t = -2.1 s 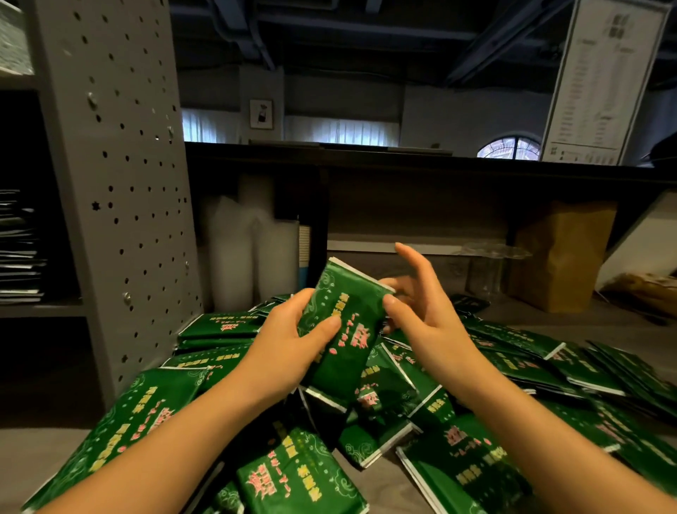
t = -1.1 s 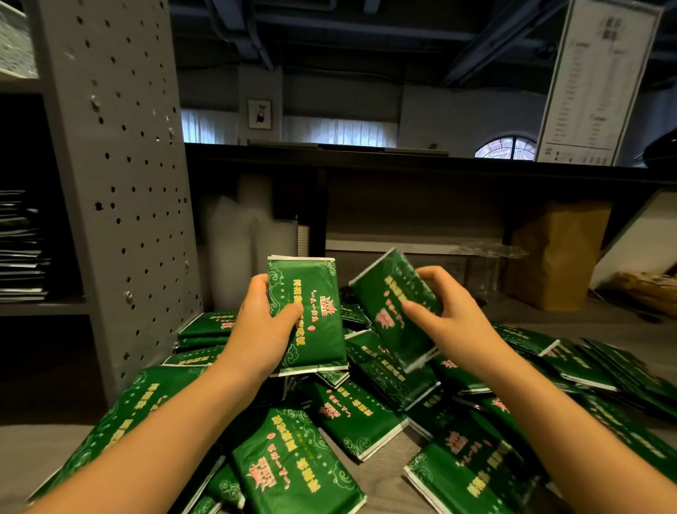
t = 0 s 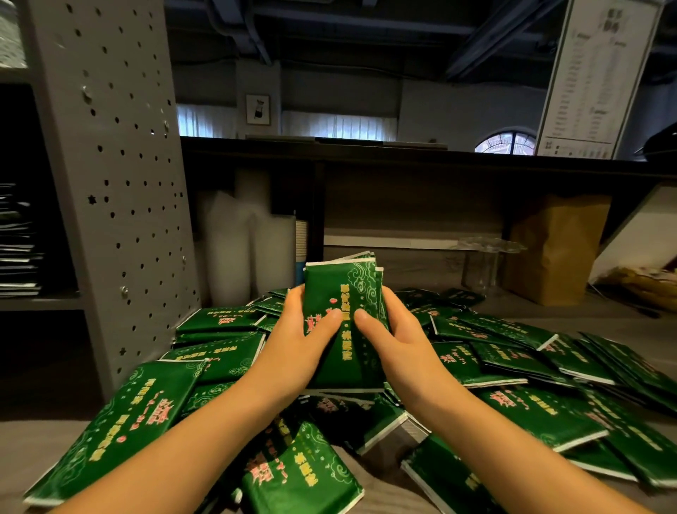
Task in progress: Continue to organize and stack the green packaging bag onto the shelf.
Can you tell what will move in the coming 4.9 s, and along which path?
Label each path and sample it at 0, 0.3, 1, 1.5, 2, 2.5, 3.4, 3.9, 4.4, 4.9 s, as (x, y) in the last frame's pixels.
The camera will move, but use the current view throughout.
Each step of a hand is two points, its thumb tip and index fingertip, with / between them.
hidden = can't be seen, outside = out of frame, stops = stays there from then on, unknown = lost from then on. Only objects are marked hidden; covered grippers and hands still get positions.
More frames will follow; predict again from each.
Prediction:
stack of green packaging bags: (343, 321) (342, 318) (299, 310) (302, 311) (314, 319) (344, 334) (282, 296) (279, 297) (298, 302) (335, 322)
green packaging bag: (343, 325) (341, 320) (298, 310) (302, 311) (315, 318) hidden hidden hidden hidden hidden
green packaging bag: hidden hidden (379, 367) (378, 353) (392, 305) (347, 334) (283, 296) (280, 297) (299, 302) hidden
green packaging bag: (362, 416) (362, 416) (362, 416) (362, 416) (362, 416) (362, 416) (347, 423) (369, 433) (399, 298) (343, 321)
left hand: (338, 306)/(330, 282) (335, 303)/(336, 283) (292, 289)/(285, 274) (295, 290)/(290, 276) (307, 299)/(306, 281) (345, 315)/(337, 291) (274, 282)/(255, 257) (272, 283)/(251, 259) (290, 287)/(274, 257) (330, 295)/(320, 271)
right hand: (351, 312)/(340, 288) (357, 302)/(343, 284) (371, 366)/(388, 318) (368, 356)/(381, 341) (406, 277)/(402, 253) (367, 305)/(372, 267) (340, 421)/(353, 374) (362, 407)/(336, 329) (395, 299)/(391, 253) (345, 321)/(355, 267)

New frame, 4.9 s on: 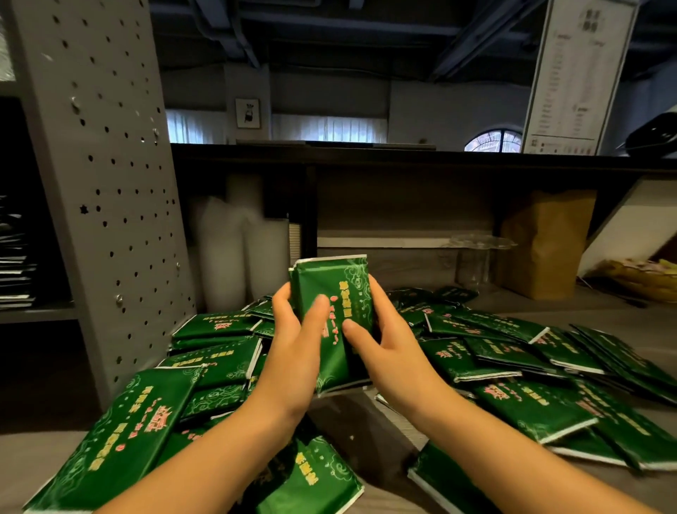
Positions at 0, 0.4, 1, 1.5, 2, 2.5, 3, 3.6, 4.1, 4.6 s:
stack of green packaging bags: (330, 323) (354, 339) (355, 347) (324, 324) (297, 309) (289, 308) (313, 322) (349, 334) (286, 306) (287, 304)
green packaging bag: (335, 321) (349, 353) (358, 365) (331, 336) (292, 310) (291, 309) (311, 322) hidden hidden hidden
green packaging bag: hidden hidden hidden hidden (387, 327) (395, 331) (384, 319) (351, 334) (287, 306) (288, 304)
green packaging bag: hidden hidden hidden hidden hidden hidden hidden hidden (362, 341) (361, 364)
green packaging bag: hidden hidden hidden (446, 406) (415, 391) stops
green packaging bag: hidden hidden (423, 398) (393, 405) (360, 407) stops
green packaging bag: hidden hidden (525, 402) (447, 448) (423, 465) stops
left hand: (324, 296)/(314, 273) (348, 320)/(328, 281) (350, 327)/(328, 290) (320, 307)/(291, 275) (287, 292)/(267, 269) (280, 292)/(264, 271) (310, 303)/(304, 277) (344, 318)/(321, 277) (283, 290)/(257, 269) (284, 289)/(257, 266)
right hand: (340, 321)/(348, 268) (407, 275)/(394, 263) (500, 339)/(516, 332) (417, 362)/(422, 336) (365, 330)/(375, 313) (380, 339)/(385, 313) (372, 285)/(362, 294) (371, 285)/(381, 249) (359, 367)/(360, 324) (369, 370)/(359, 329)

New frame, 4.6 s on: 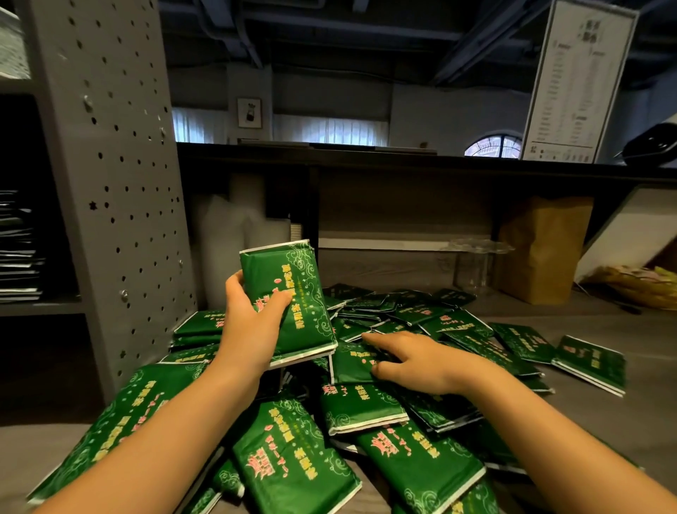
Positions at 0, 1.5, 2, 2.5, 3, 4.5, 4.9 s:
stack of green packaging bags: (289, 302) (314, 312) (297, 308) (299, 311) (317, 327) (293, 302) (299, 305)
green packaging bag: (361, 362) (314, 312) (298, 308) (300, 311) (317, 327) hidden hidden
green packaging bag: (432, 403) (432, 403) (431, 388) (422, 334) (375, 311) (292, 302) (301, 305)
green packaging bag: (361, 403) (361, 403) (361, 403) (361, 403) (361, 403) (362, 399) (378, 368)
left hand: (287, 288)/(260, 265) (314, 294)/(287, 259) (296, 291)/(264, 260) (299, 291)/(270, 263) (319, 303)/(296, 276) (289, 280)/(255, 254) (297, 287)/(257, 259)
right hand: (368, 368)/(358, 329) (388, 291)/(375, 281) (375, 383)/(428, 379) (395, 323)/(411, 339) (389, 291)/(380, 266) (345, 380)/(361, 366) (384, 344)/(387, 336)

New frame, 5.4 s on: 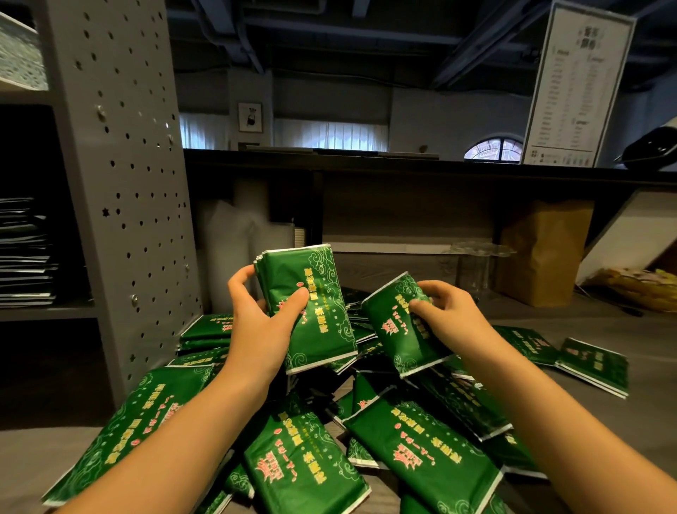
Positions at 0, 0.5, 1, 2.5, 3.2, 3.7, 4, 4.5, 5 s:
stack of green packaging bags: (307, 308) (323, 330) (323, 335) (322, 334) (318, 331) (316, 328) (316, 328) (333, 346) (349, 349)
green packaging bag: (309, 308) (324, 330) (317, 335) hidden hidden hidden hidden hidden hidden
green packaging bag: (406, 324) (383, 313) (367, 327) (330, 334) (323, 332) (320, 329) (319, 328) hidden hidden
green packaging bag: hidden hidden hidden (425, 398) (417, 384) (416, 359) (408, 329) (366, 347) (350, 351)
left hand: (305, 289)/(265, 265) (329, 304)/(295, 278) (322, 303)/(306, 283) (327, 316)/(299, 268) (322, 312)/(290, 269) (318, 306)/(284, 267) (317, 308)/(284, 273) (323, 295)/(301, 275) (355, 320)/(314, 280)
right hand: (409, 297)/(403, 290) (385, 295)/(373, 287) (373, 308)/(379, 262) (386, 376)/(395, 358) (371, 384)/(375, 349) (386, 328)/(398, 333) (409, 272)/(401, 285) (385, 294)/(371, 287) (378, 293)/(370, 277)

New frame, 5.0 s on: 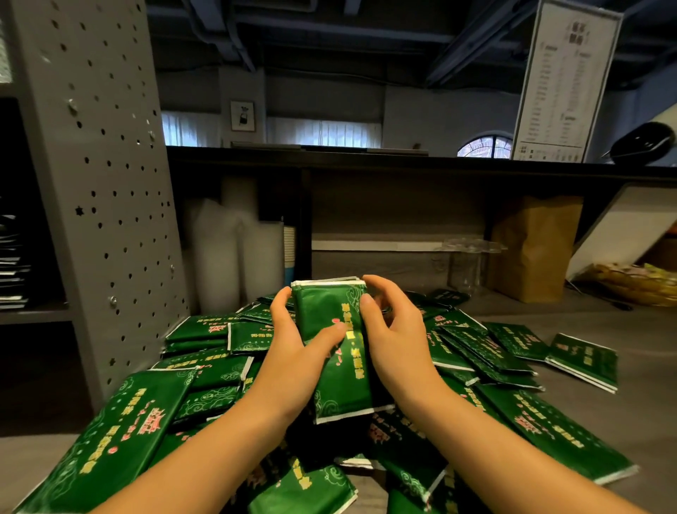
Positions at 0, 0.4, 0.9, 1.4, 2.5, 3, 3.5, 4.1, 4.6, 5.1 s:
stack of green packaging bags: (336, 349) (315, 335) (315, 337) (314, 335) (319, 346) (293, 318) (286, 312) (309, 345) (321, 351) (324, 348)
green packaging bag: (337, 351) (316, 338) (316, 340) (315, 338) hidden hidden hidden hidden hidden hidden
green packaging bag: hidden (437, 342) (430, 348) (420, 334) (322, 348) (295, 320) (288, 314) hidden hidden hidden
green packaging bag: (404, 447) (404, 447) (404, 447) (404, 447) (404, 447) (394, 439) (383, 380) (329, 331) (321, 345) (330, 343)
left hand: (342, 319)/(300, 279) (320, 314)/(294, 291) (319, 315)/(297, 293) (316, 310)/(294, 288) (327, 312)/(294, 290) (294, 286)/(259, 266) (285, 282)/(257, 264) (309, 296)/(311, 287) (335, 313)/(301, 286) (332, 318)/(301, 285)
right hand: (366, 291)/(357, 275) (431, 321)/(437, 310) (424, 344)/(442, 328) (397, 315)/(397, 323) (336, 311)/(322, 282) (366, 416)/(359, 359) (363, 360)/(347, 297) (335, 317)/(351, 256) (330, 316)/(346, 259) (414, 332)/(418, 330)

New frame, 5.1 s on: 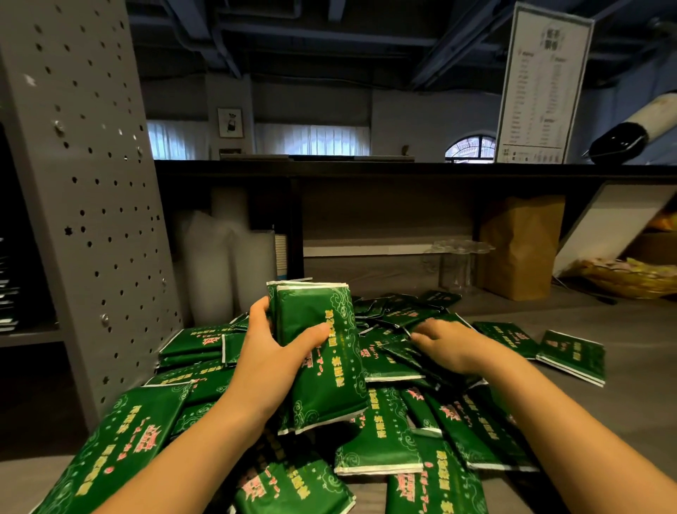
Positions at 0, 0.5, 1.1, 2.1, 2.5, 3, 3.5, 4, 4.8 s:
stack of green packaging bags: (318, 356) (317, 357) (308, 356) (317, 356) (316, 328) (245, 422) (110, 513) outside outside
green packaging bag: (433, 365) (429, 356) (366, 329) (318, 358) (316, 330) (221, 471) outside outside hidden
left hand: (326, 327)/(294, 294) (325, 329)/(292, 295) (319, 319)/(271, 289) (326, 326)/(302, 299) (327, 300)/(306, 272) (240, 388)/(248, 345) outside/(101, 362) outside/(131, 373) outside
right hand: (407, 335)/(411, 333) (407, 333)/(411, 327) (348, 301)/(332, 289) (326, 325)/(336, 272) (313, 316)/(361, 234) (242, 451)/(332, 268) outside/(219, 341) outside/(221, 343) outside

